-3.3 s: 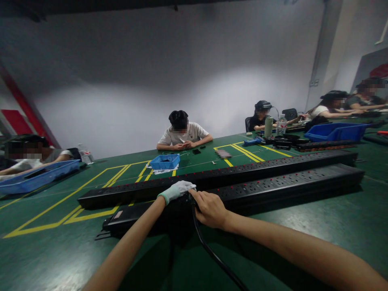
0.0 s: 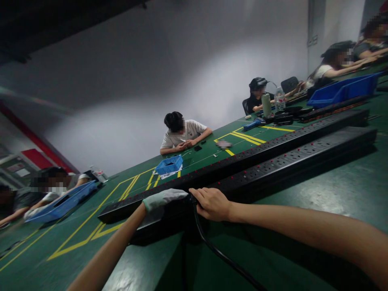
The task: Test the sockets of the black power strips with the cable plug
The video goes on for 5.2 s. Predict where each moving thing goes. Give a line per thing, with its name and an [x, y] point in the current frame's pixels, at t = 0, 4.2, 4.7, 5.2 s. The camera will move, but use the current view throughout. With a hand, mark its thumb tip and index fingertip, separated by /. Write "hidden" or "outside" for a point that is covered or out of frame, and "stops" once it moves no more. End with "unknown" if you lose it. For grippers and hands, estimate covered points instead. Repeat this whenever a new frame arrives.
black cable plug: [192, 199] [179, 200] stops
left hand: [179, 195]/[187, 195] [193, 192]/[196, 189] stops
right hand: [197, 205]/[190, 190] [175, 204]/[176, 199] [182, 212]/[177, 196] [183, 212]/[177, 196]

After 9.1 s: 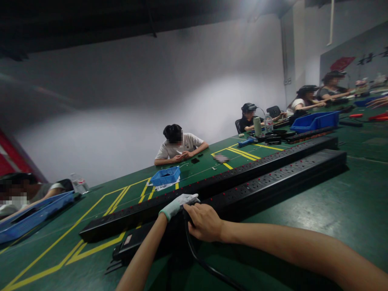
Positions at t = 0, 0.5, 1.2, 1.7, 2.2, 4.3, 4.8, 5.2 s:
black cable plug: [185, 209] [185, 210] [185, 209] [185, 210] [185, 210] [174, 206] [170, 211] [173, 213]
right hand: [189, 223]/[184, 206] [189, 223]/[184, 206] [189, 223]/[184, 206] [189, 222]/[183, 206] [189, 222]/[184, 206] [169, 213]/[173, 207] [167, 217]/[170, 212] [181, 235]/[168, 215]

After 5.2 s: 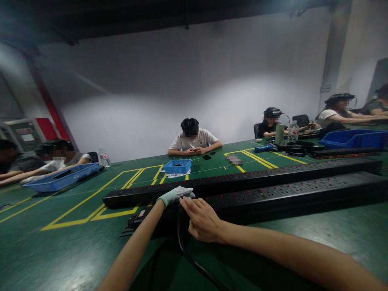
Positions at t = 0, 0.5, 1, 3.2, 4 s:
black cable plug: [182, 201] [184, 201] [184, 200] [189, 186] [189, 186]
right hand: [189, 222]/[180, 202] [191, 224]/[182, 203] [191, 224]/[183, 203] [301, 171]/[294, 169] [209, 204]/[202, 189]

